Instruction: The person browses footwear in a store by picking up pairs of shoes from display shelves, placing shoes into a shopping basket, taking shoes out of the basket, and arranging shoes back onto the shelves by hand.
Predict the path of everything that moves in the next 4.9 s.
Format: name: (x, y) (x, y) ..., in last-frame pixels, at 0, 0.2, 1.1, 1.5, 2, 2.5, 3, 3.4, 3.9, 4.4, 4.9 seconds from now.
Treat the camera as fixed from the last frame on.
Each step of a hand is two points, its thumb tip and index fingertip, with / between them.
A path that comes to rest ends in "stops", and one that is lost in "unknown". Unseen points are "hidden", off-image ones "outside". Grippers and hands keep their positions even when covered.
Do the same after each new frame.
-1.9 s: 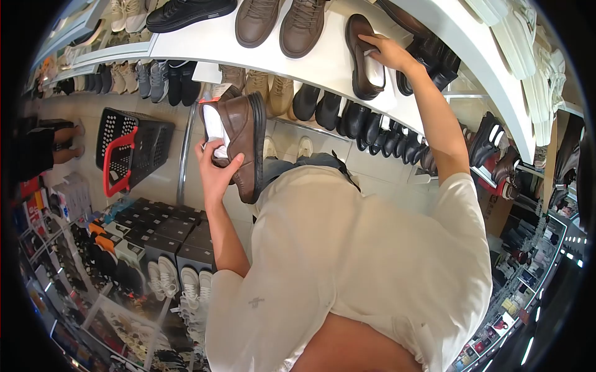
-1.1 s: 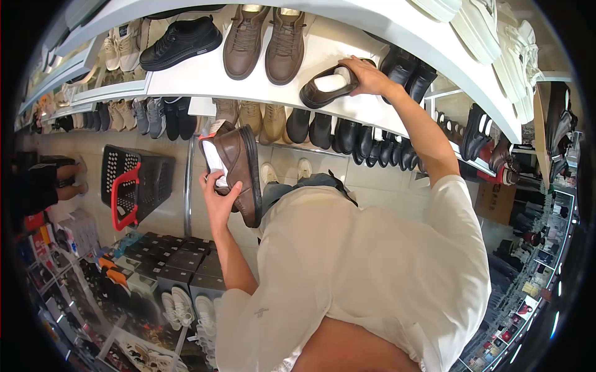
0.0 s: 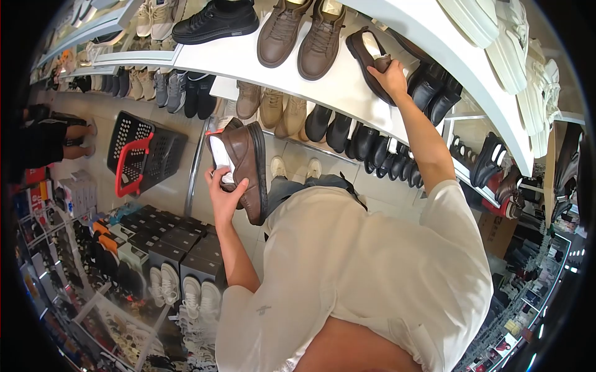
dark brown leather slip-on shoe: (372, 65) (373, 66) (383, 70) (379, 68) (377, 69) (375, 67) (370, 69) (383, 80) (383, 74) stops
brown loafer with red tag: (230, 125) (232, 122) (246, 116) (245, 112) (247, 119) (263, 114) (263, 108) (303, 100) (417, 124) (418, 228) (442, 241)
brown loafer with white stuffing: (242, 169) (243, 166) (251, 162) (250, 161) (251, 166) (262, 165) (263, 158) (285, 145) (393, 165) (421, 242) (446, 271)
left hand: (246, 181)/(229, 169) (247, 180)/(231, 167) (249, 175)/(236, 160) (248, 175)/(234, 158) (249, 180)/(235, 164) (259, 178)/(247, 161) (258, 172)/(247, 154) (279, 162)/(272, 138) (382, 184)/(384, 153) (428, 221)/(430, 194) (453, 228)/(449, 234)
right hand: (368, 68)/(392, 62) (368, 70)/(391, 65) (439, 59)/(428, 57) (419, 39)/(412, 30) (421, 45)/(415, 36) (410, 57)/(408, 51) (373, 90)/(397, 69) (374, 99)/(406, 92) (385, 186)/(401, 163) (435, 242)/(422, 229) (455, 268)/(455, 259)

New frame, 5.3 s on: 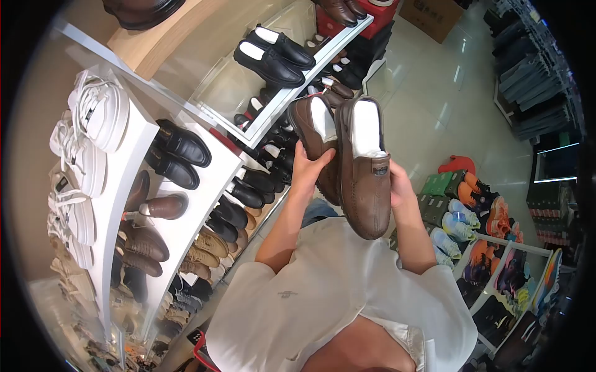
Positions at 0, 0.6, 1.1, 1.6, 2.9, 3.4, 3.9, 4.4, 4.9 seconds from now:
brown loafer with red tag: (317, 139) (305, 115) (329, 80) (309, 80) (325, 15) (319, 26) (314, 29) (319, 25) (318, 31)
brown loafer with white stuffing: (364, 167) (360, 107) (367, 55) (343, 101) (349, 29) outside (326, 9) stops
left hand: (334, 150)/(315, 134) (277, 108)/(302, 110) (328, 74)/(313, 78) (328, 94)/(324, 89) (337, 31)/(341, 27) (305, 25)/(307, 22) (299, 27)/(294, 26) (310, 15)/(288, 24) (304, 23)/(296, 31)
right hand: (390, 151)/(365, 148) (389, 92)/(359, 94) (383, 42)/(362, 50) (356, 97)/(329, 72) (361, 17)/(350, 8) outside (328, 7)/(327, 0) (324, 8)/outside (324, 11)/(325, 1)

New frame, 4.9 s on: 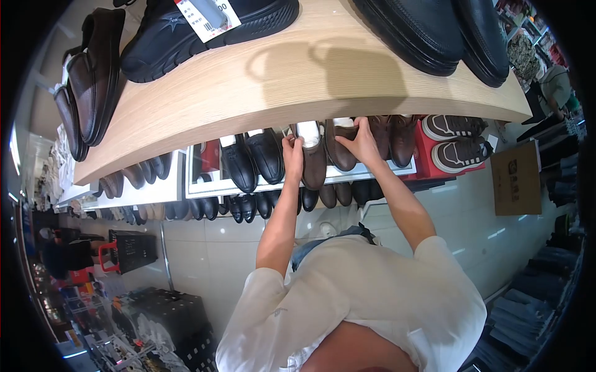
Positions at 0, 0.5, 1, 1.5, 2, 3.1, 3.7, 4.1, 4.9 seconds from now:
brown loafer with red tag: (312, 153) (279, 200) (279, 206) (266, 223) (255, 232) (270, 245) stops
brown loafer with white stuffing: (342, 142) (322, 177) (252, 224) (252, 253) (257, 265) (260, 271) stops
left hand: (299, 137)/(293, 135) (259, 193)/(269, 186) (264, 219)/(277, 211) (252, 230)/(266, 221) (249, 238)/(264, 230) (251, 247)/(262, 240) stops
right hand: (340, 136)/(356, 123) (333, 183)/(349, 147) (267, 259)/(258, 232) (260, 275)/(242, 241) (269, 280)/(249, 245) (324, 113)/(310, 94) (324, 111)/(310, 89) (319, 113)/(303, 94) (321, 120)/(306, 106)

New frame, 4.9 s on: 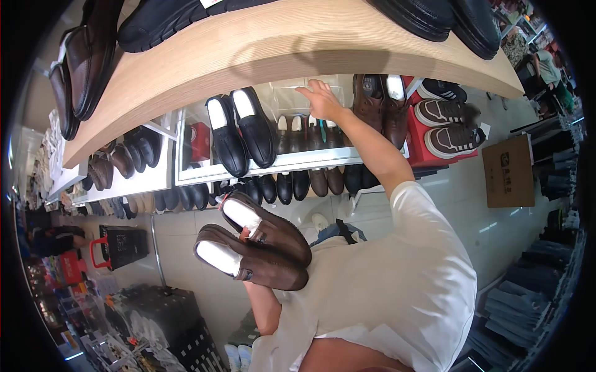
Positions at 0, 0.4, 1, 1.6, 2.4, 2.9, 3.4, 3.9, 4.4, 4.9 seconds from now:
brown loafer with red tag: (266, 229) (267, 228) (273, 205) (288, 120) (311, 161) (321, 157) (315, 130) (314, 130) (309, 126) (307, 164)
brown loafer with white stuffing: (250, 259) (252, 258) (264, 232) (324, 133) (308, 90) stops
left hand: (242, 230)/(257, 222) (246, 230)/(258, 223) (251, 216)/(259, 206) (298, 115)/(288, 102) (299, 167)/(300, 159) (301, 154)/(306, 150) (292, 121)/(300, 130) (291, 196)/(292, 196) (282, 288)/(286, 291) (281, 204)/(290, 202)
right hand: (313, 103)/(299, 88) (312, 106)/(297, 90) (283, 187)/(287, 161) (325, 168)/(347, 138) (322, 99)/(316, 73) (317, 87)/(323, 65) (331, 165)/(338, 135) (329, 165)/(337, 140) (319, 156)/(337, 129) (299, 197)/(329, 172)

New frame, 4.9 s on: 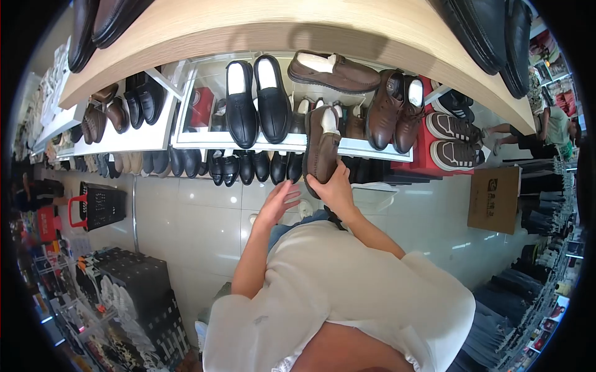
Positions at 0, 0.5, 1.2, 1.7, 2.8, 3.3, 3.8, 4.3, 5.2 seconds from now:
brown loafer with red tag: (322, 147) (307, 163) (347, 134) (332, 113) (309, 170) (290, 170) (289, 146) (286, 156) (289, 150)
brown loafer with white stuffing: (333, 72) (333, 72) (333, 72) (333, 72) (333, 72) (333, 73) (343, 114) (338, 103) (342, 99)
left hand: (288, 183)/(295, 182) (284, 173)/(305, 173) (283, 155)/(296, 163) (274, 180)/(286, 186) (290, 155)/(306, 160) (266, 155)/(291, 158) (274, 144)/(289, 138) (266, 152)/(283, 146) (268, 147)/(286, 140)
right hand: (310, 179)/(341, 160) (343, 164)/(357, 152) (376, 154)/(370, 151) (357, 124)/(362, 121) (333, 90)/(339, 85) (336, 82)/(344, 52) (334, 121)/(361, 117) (327, 111)/(356, 108) (332, 80)/(361, 80)

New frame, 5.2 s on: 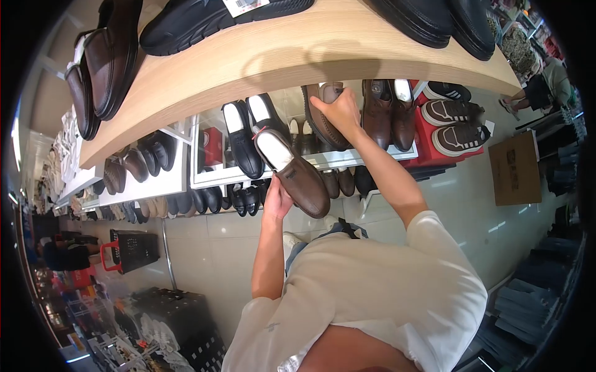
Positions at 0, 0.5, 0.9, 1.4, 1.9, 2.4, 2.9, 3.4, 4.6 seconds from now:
brown loafer with red tag: (292, 173) (290, 185) (287, 191) (296, 184) (305, 177) (314, 169) (316, 204) (338, 140) (319, 151)
brown loafer with white stuffing: (329, 115) (326, 114) (316, 118) (310, 91) (313, 93) stops
left hand: (272, 174)/(288, 165) (270, 187)/(285, 176) (267, 194)/(284, 183) unknown
right hand: (314, 100)/(342, 92) (308, 105)/(321, 83) (313, 107)/(322, 91) (308, 76)/(315, 65) (309, 78)/(315, 66) (323, 103)/(336, 92) (354, 198)/(342, 158) (354, 158)/(365, 141) (334, 176)/(348, 159)

